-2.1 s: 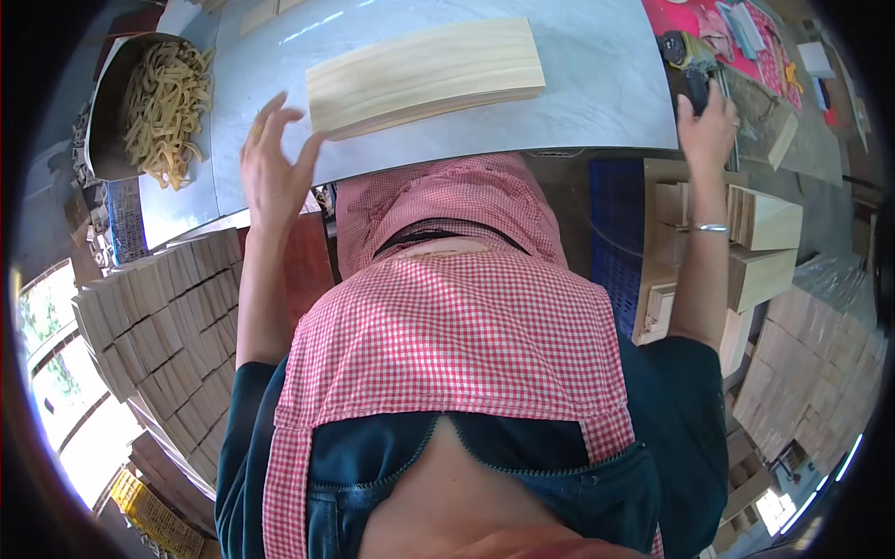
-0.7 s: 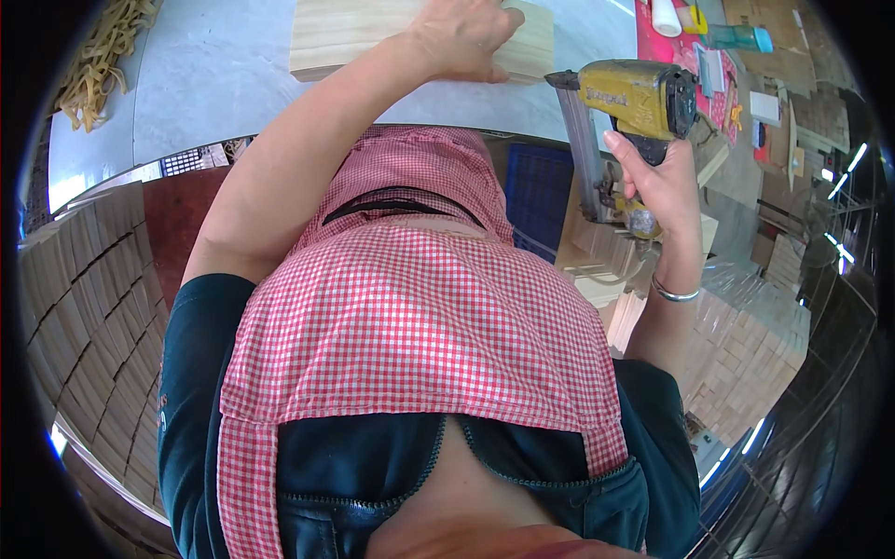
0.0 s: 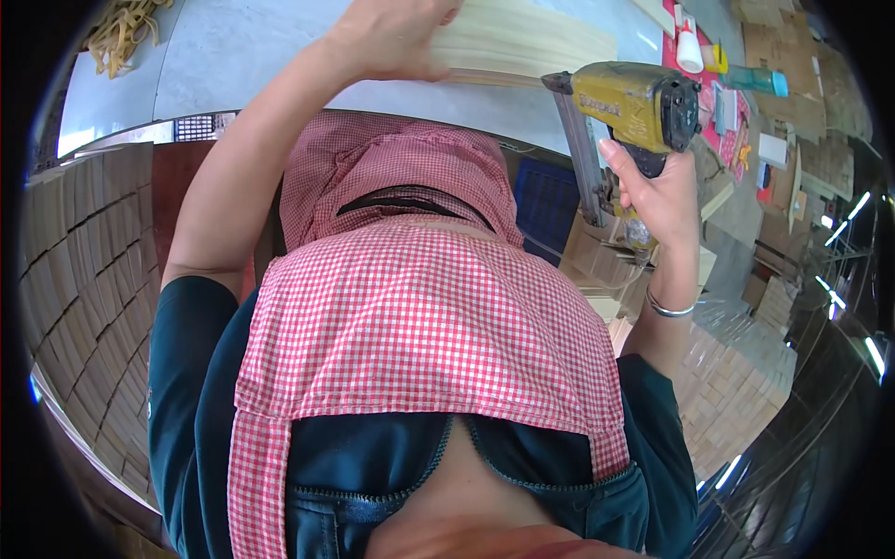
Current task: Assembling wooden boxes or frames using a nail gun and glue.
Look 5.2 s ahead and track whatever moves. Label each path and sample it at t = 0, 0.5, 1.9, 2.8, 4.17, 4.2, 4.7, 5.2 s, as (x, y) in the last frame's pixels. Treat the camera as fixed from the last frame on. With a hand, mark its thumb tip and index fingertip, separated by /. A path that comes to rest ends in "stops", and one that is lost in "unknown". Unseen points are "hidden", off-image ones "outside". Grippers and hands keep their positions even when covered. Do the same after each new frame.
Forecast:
wooden box with base panel: (482, 39) (513, 43) (475, 17) (475, 19) (481, 46) (480, 48) (480, 47) (449, 25)
yellow nail gun: (629, 123) (628, 124) (538, 71) (582, 152) (608, 120) (606, 118) (635, 163) (655, 134)
left hand: (444, 67)/(440, 33) (451, 66)/(450, 30) (420, 65)/(424, 9) outside outside outside (420, 60)/(447, 12) (507, 69)/(488, 22)
right hand: (609, 147)/(614, 151) (601, 142)/(606, 155) (517, 115)/(534, 105) (568, 189)/(578, 168) (590, 157)/(599, 139) (589, 155)/(598, 135) (614, 185)/(621, 173) (631, 152)/(636, 172)

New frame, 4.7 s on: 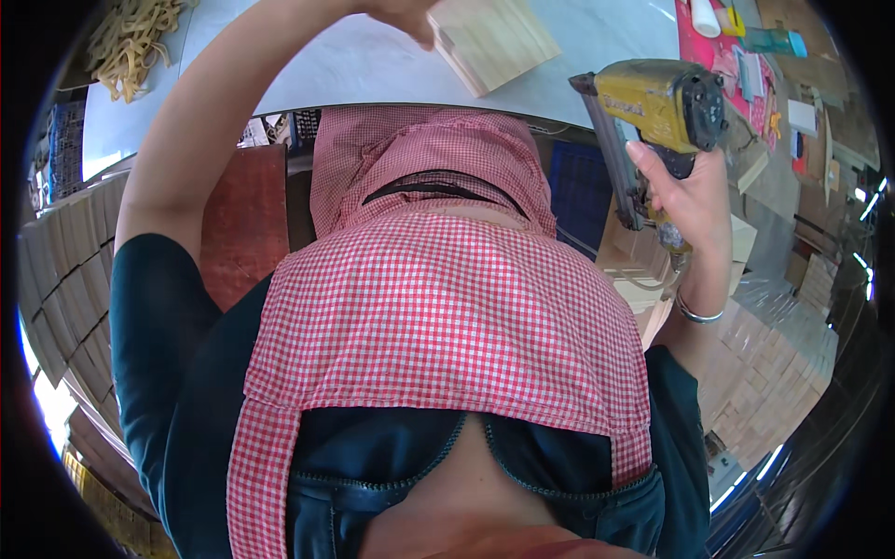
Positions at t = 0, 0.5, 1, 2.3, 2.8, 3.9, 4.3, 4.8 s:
wooden box with base panel: (482, 31) (443, 14) (441, 15) (479, 7) (450, 1) outside outside (424, 6)
yellow nail gun: (654, 126) (671, 92) (661, 80) (613, 54) (577, 38) outside outside outside
left hand: (424, 53)/(443, 2) (509, 47)/(481, 4) (507, 49)/(481, 0) (471, 51)/outside (391, 75)/outside (411, 59)/outside (411, 60)/outside (404, 49)/outside
right hand: (636, 151)/(642, 138) (649, 114)/(658, 136) (638, 100)/(647, 119) (588, 82)/(602, 96) (552, 83)/(565, 78) (459, 45)/(475, 25) (446, 26)/(467, 12) outside

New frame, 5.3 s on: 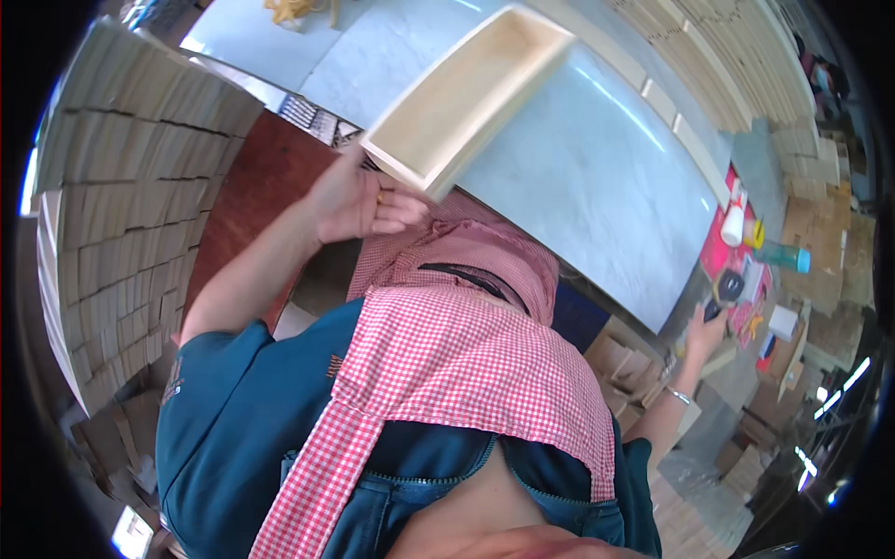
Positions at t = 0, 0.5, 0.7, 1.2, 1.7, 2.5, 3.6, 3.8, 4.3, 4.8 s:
wooden box with base panel: (468, 101) (447, 90) (417, 66) hidden (55, 165) hidden hidden hidden hidden hidden
yellow nail gun: (724, 293) (709, 302) hidden hidden hidden hidden (707, 302) stops
folding wooden frame strip: (650, 91) (650, 91) (650, 91) (650, 91) (650, 91) (672, 91) (630, 91) (628, 90) (602, 82) (556, 87)
left hand: (381, 131)/(422, 187) (384, 123)/(369, 113) (365, 129)/(363, 131) unknown
right hand: (701, 307)/(718, 305) (697, 288)/(708, 298) (705, 293)/(727, 278) (688, 208)/(700, 207) (671, 205)/(679, 202) (694, 165)/(698, 150) (644, 189)/(639, 158) (636, 182)/(627, 159) (615, 175)/(602, 152) (531, 130)/(548, 124)

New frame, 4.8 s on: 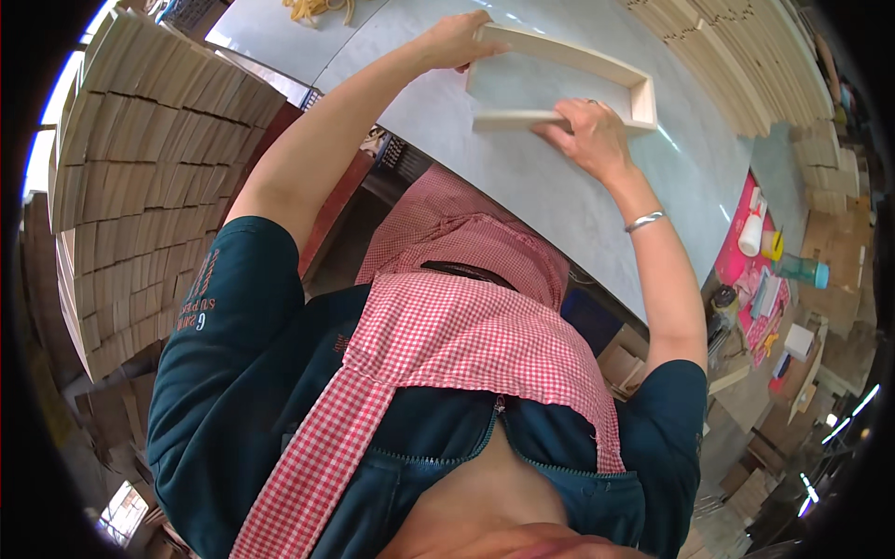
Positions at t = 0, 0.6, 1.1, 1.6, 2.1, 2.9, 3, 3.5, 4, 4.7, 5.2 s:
folding wooden frame strip: (562, 84) (561, 83) (563, 84) (568, 85) (561, 88) (549, 140) (559, 158) (600, 176) (603, 184) (602, 184) (638, 185)
tan rubber band: hidden hidden hidden hidden hidden hidden hidden hidden hidden (480, 39) (665, 264)
left hand: (503, 49)/(485, 32) (520, 52)/(496, 37) (481, 85)/(494, 44) (462, 104)/(494, 35) (456, 106)/(487, 38) (442, 137)/(489, 65) (457, 153)/(502, 82) (518, 161)/(574, 89) (514, 161)/(575, 96) (462, 42)/(459, 42) (648, 253)/(647, 255)
right hand: (540, 128)/(558, 122) (533, 105)/(560, 107) (537, 108)/(562, 110) (660, 119)/(682, 114) (654, 106)/(647, 89) (608, 223)/(642, 157) (614, 241)/(650, 179) (651, 271)/(690, 218) (642, 269)/(679, 217) (643, 267)/(680, 218) (616, 253)/(650, 217)

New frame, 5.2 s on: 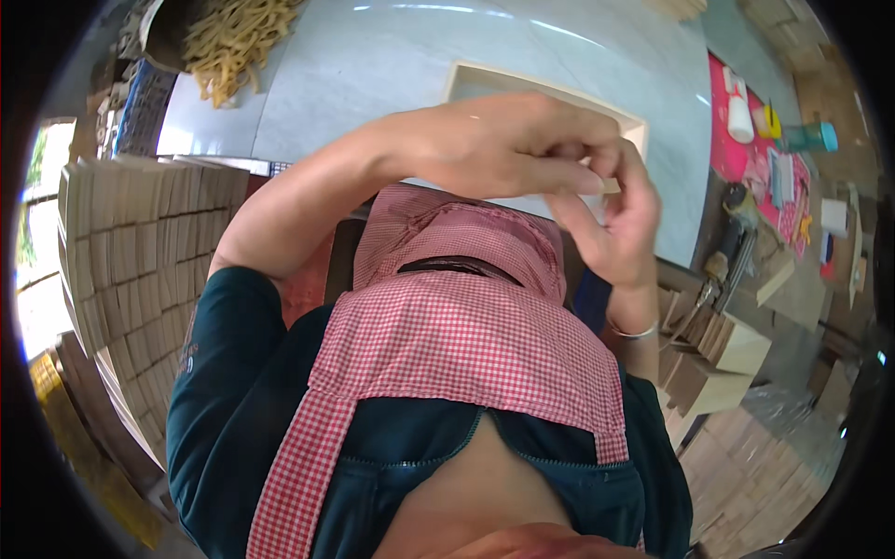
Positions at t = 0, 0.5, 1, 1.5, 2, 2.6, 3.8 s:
folding wooden frame strip: (548, 101) (548, 101) (548, 101) (548, 101) (544, 133) (531, 140) (536, 138)
tan rubber band: (608, 184) (539, 146) (544, 100) (533, 158) (530, 148) (535, 78) (487, 148)
left hand: (579, 181)/(580, 183) (425, 188)/(418, 138) (425, 145)/(433, 85) (434, 138)/(434, 115) (427, 107)/(438, 92) (410, 55)/(421, 77) (611, 181)/(615, 149)
right hand: (551, 195)/(571, 141) (586, 228)/(639, 216) (633, 197)/(655, 166) (622, 188)/(635, 188) (637, 155)/(634, 138) (656, 107)/(638, 115) (614, 101)/(611, 115)

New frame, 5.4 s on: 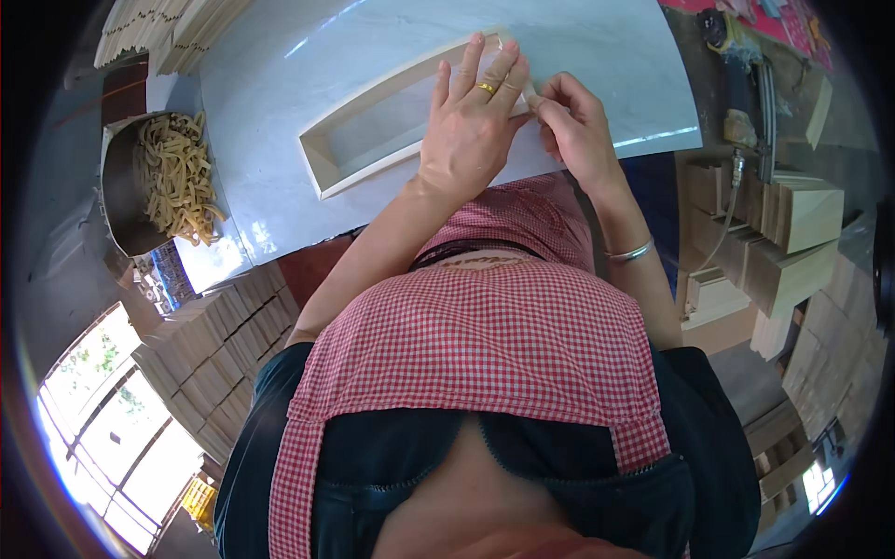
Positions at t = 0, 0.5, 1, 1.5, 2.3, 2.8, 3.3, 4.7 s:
folding wooden frame strip: (413, 116) (419, 113) (420, 112) (418, 110) (427, 103) (429, 95) (435, 96) (408, 82)
tan rubber band: hidden hidden hidden (435, 143) (438, 138) (444, 129) (456, 130) (385, 56)
left hand: (520, 123)/(522, 57) (497, 114)/(462, 31) (515, 119)/(470, 28) (361, 187)/(307, 122) (374, 174)/(321, 116) (354, 170)/(329, 122) (329, 121)/(335, 104) (299, 147)/(315, 143)
right hand: (533, 106)/(539, 107) (524, 95)/(492, 31) (554, 98)/(500, 17) (551, 107)/(516, 8) (550, 108)/(538, 43) (548, 101)/(545, 50) (563, 100)/(556, 43) (551, 29)/(553, 17)

